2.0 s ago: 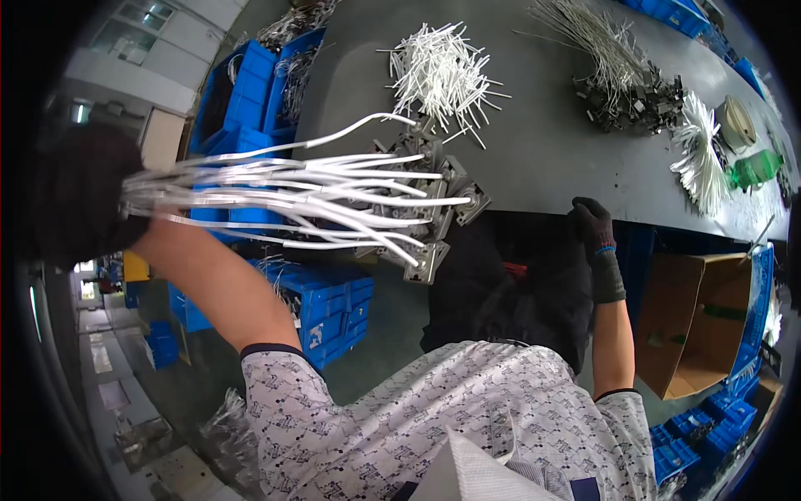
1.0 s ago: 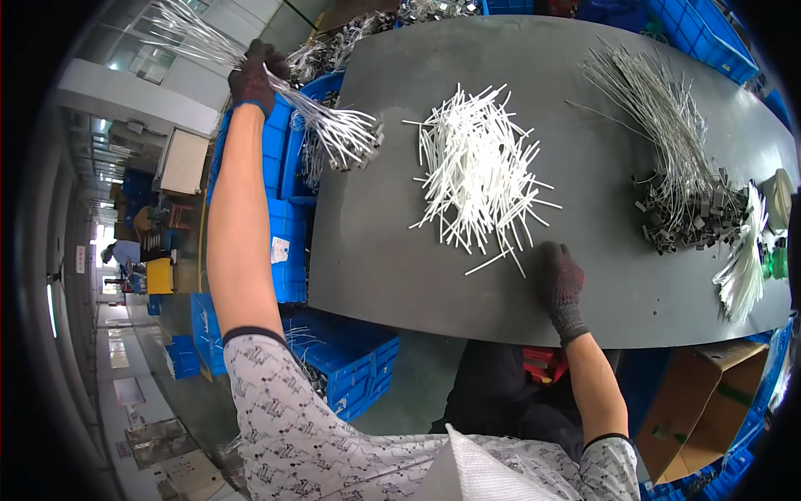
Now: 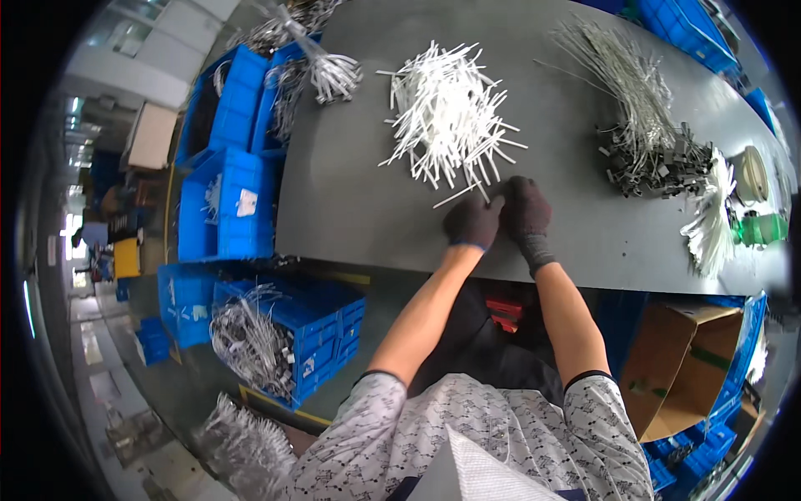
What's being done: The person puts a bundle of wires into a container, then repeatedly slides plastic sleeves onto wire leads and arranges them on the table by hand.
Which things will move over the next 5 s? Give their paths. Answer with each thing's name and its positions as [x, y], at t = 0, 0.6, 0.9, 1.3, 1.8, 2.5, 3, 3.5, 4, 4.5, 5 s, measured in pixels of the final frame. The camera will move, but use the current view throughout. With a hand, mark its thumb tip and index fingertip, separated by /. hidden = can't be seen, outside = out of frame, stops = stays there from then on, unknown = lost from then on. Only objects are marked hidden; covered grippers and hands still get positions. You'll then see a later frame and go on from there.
wire lead with metal end: hidden hidden hidden hidden hidden [617, 299] [584, 238] [597, 276] [605, 224] [600, 163] [561, 126]
white plastic sleeve: hidden [473, 178] [477, 175] [471, 181] [483, 179] [497, 187] [558, 173] [563, 138] [606, 273] [593, 230] [558, 188]
left hand: [499, 201]/[483, 208] [479, 194]/[469, 195] [481, 192]/[474, 193] [474, 198]/[468, 196] [484, 198]/[478, 191] [499, 205]/[494, 202] [589, 187]/[588, 188] [581, 167]/[579, 170] [611, 292]/[602, 291] [590, 249]/[583, 253] [491, 117]/[473, 121]
right hand: [506, 192]/[511, 185] [602, 232]/[603, 225] [632, 175]/[645, 164] [621, 194]/[623, 194] [638, 173]/[630, 174] [573, 379]/[575, 375] [587, 322]/[587, 317] [585, 339]/[584, 334] [607, 320]/[600, 315] [614, 247]/[605, 239] [635, 193]/[642, 186]

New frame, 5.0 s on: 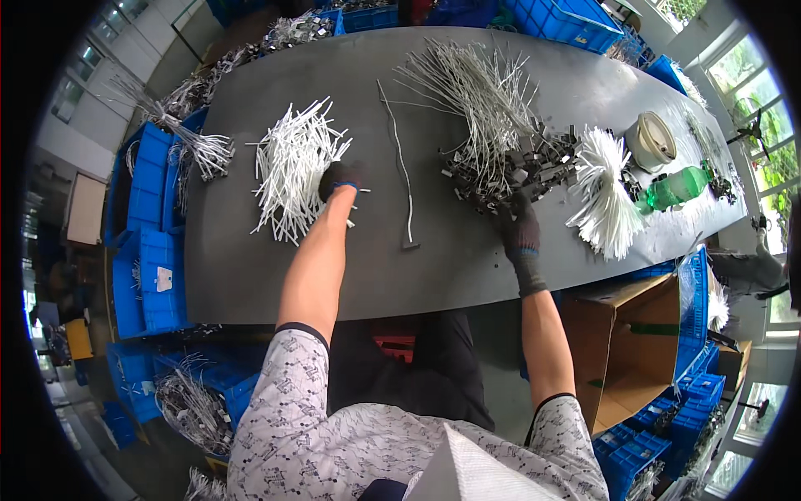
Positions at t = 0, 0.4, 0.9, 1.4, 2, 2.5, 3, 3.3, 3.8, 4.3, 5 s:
wire lead with metal end: hidden [523, 239] [494, 291] [458, 312] [470, 213] [415, 176] stops
wire lead with metal end: hidden hidden hidden hidden hidden hidden [534, 206] [512, 274] [472, 264] [467, 293] [461, 306]
white plastic sleeve: hidden hidden [376, 212] [379, 194] [474, 273] [438, 235] stops
white plastic sleeve: hidden hidden hidden hidden hidden hidden hidden [345, 265] [409, 214] [387, 193] [380, 204]
left hand: [362, 164]/[349, 170] [347, 183]/[339, 188] [394, 222]/[393, 222] [400, 217]/[403, 219] [480, 294]/[479, 300] [373, 232]/[361, 230] [339, 248]/[334, 251] [349, 266]/[352, 267] [430, 229]/[432, 229] [413, 211]/[415, 214] [410, 222]/[411, 223]
right hand: [508, 206]/[518, 197] [506, 300]/[509, 299] [497, 386]/[495, 382] [495, 372]/[495, 368] [482, 296]/[495, 276] [497, 201]/[515, 187] [525, 230]/[535, 227] [512, 362]/[517, 355] [492, 360]/[492, 356] [493, 371]/[495, 367] [494, 381]/[494, 377]

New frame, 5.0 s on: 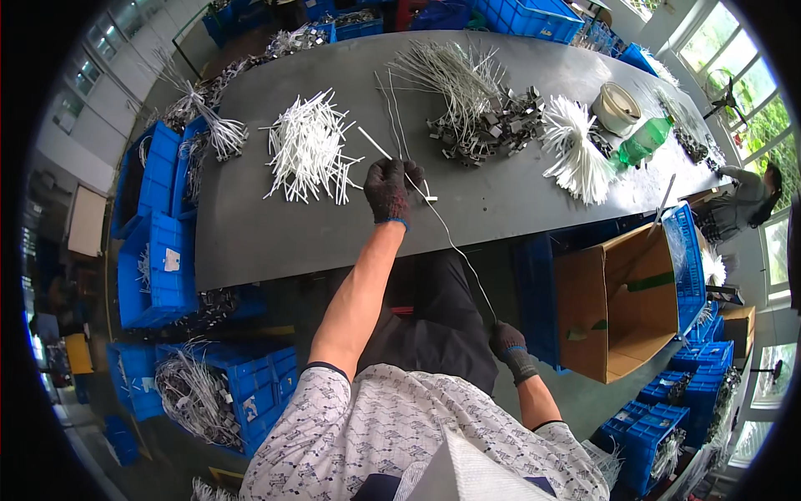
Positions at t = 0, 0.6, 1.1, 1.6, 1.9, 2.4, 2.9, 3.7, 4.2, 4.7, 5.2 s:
wire lead with metal end: [451, 240] [467, 231] [425, 134] [401, 138] [401, 138] [401, 138] [401, 138] hidden hidden hidden hidden
wire lead with metal end: hidden hidden hidden hidden [484, 167] [495, 213] [481, 227] [472, 223] [433, 115] [387, 132] [387, 132]
white plastic sleeve: [373, 142] [448, 199] [440, 189] [408, 175] [408, 175] [408, 175] [408, 175] [408, 175] [408, 175] hidden hidden
white plastic sleeve: hidden hidden hidden hidden hidden hidden [349, 171] [425, 148] [447, 191] hidden hidden
left hand: [398, 159]/[399, 161] [459, 210]/[457, 216] [455, 212]/[450, 223] [352, 184]/[338, 187] [343, 188]/[336, 193] [318, 201]/[319, 210] [367, 184]/[364, 182] [445, 169]/[448, 173] [456, 216]/[458, 219] [357, 200]/[349, 203] [340, 219]/[333, 221]
right hand: [495, 331]/[494, 329] [488, 314]/[487, 311] [448, 226]/[461, 199] [471, 167]/[480, 159] [483, 191]/[487, 196] [492, 292]/[491, 290] [494, 327]/[493, 326] [492, 315]/[492, 312] [453, 214]/[458, 201] [471, 174]/[480, 172] [464, 164]/[460, 171]

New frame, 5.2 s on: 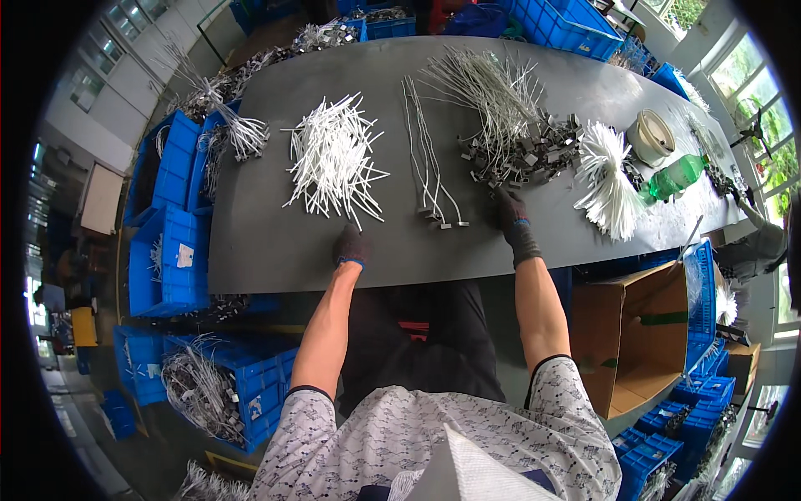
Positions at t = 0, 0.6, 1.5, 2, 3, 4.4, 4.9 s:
wire lead with metal end: hidden hidden [541, 278] [477, 259] [412, 152] hidden hidden
wire lead with metal end: hidden hidden hidden hidden hidden [520, 214] [522, 279]
white plastic sleeve: [355, 220] [354, 226] [414, 208] [396, 158] [431, 203] hidden hidden
white plastic sleeve: hidden hidden hidden hidden hidden [363, 216] [382, 201]
left hand: [363, 231]/[355, 233] [358, 240]/[353, 241] [420, 229]/[421, 226] [419, 173]/[421, 175] [421, 205]/[415, 209] [370, 228]/[372, 230] [389, 214]/[394, 214]
right hand: [497, 187]/[492, 193] [498, 191]/[505, 194] [520, 379]/[519, 374] [512, 350]/[511, 345] [489, 204]/[508, 184] [510, 243]/[517, 242] [520, 373]/[523, 369]

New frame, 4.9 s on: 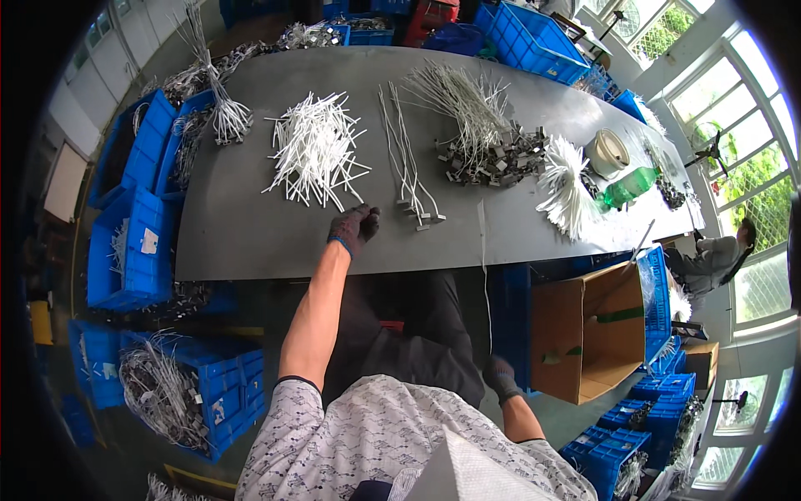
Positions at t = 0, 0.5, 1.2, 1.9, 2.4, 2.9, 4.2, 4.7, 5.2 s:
wire lead with metal end: [484, 276] [452, 248] [448, 163] [435, 220] [406, 157] [403, 161] hidden hidden hidden
wire lead with metal end: hidden hidden hidden hidden hidden hidden [439, 236] [456, 251] [439, 138]
white plastic sleeve: [357, 197] [395, 151] [412, 180] [431, 211] [431, 218] [414, 218] hidden hidden hidden
white plastic sleeve: hidden hidden hidden hidden hidden hidden [392, 173] [428, 172] [458, 227]
left hand: [367, 206]/[371, 207] [421, 167]/[418, 168] [471, 233]/[464, 239] [435, 192]/[439, 199] [452, 230]/[454, 236] [367, 182]/[358, 188] [415, 185]/[418, 186] [441, 193]/[442, 200] [472, 248]/[471, 251]
right hand: [488, 365]/[489, 362] [478, 327]/[477, 323] [478, 260]/[474, 256] [458, 297]/[457, 291] [464, 231]/[459, 230] [480, 186]/[489, 183] [473, 314]/[472, 312] [477, 337]/[476, 335] [468, 250]/[478, 239]

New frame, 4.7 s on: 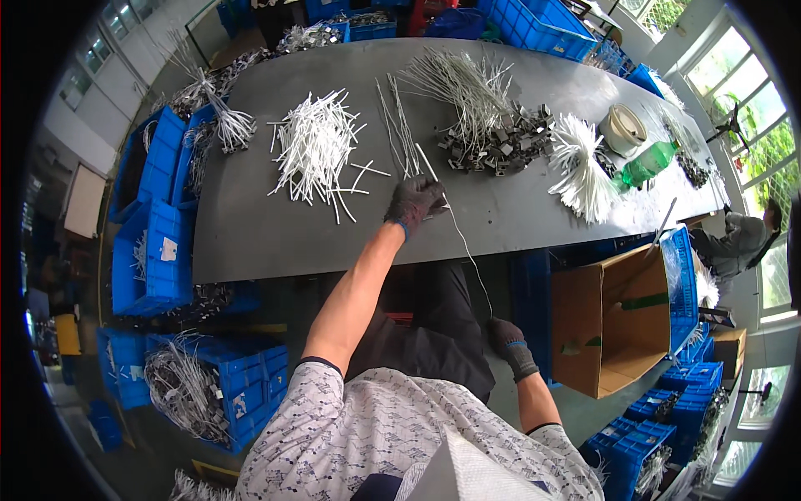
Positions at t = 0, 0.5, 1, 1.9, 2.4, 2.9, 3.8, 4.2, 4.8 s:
wire lead with metal end: [463, 240] [435, 127] [395, 139] hidden hidden hidden hidden hidden hidden
tangled wire leads with metal ends: hidden hidden hidden [514, 201] [493, 198] [506, 274] [514, 216] [511, 252] [518, 262]
white plastic sleeve: [425, 162] [461, 216] [408, 184] hidden hidden hidden hidden hidden hidden
white plastic sleeve: hidden hidden hidden hidden hidden hidden [513, 222] [522, 207] [546, 303]
left hand: [441, 182]/[442, 189] [476, 236]/[477, 240] [404, 179]/[396, 186] [361, 177]/[363, 181] [480, 231]/[482, 233] [497, 172]/[500, 175] [517, 239]/[513, 241] [519, 226]/[514, 228] [537, 320]/[532, 318]
right hand: [492, 328]/[492, 327] [474, 239]/[484, 227] [495, 177]/[506, 168] [507, 235]/[505, 237] [486, 240]/[479, 243] [507, 364]/[505, 362] [513, 256]/[515, 255] [530, 265]/[545, 259] [522, 330]/[526, 328]

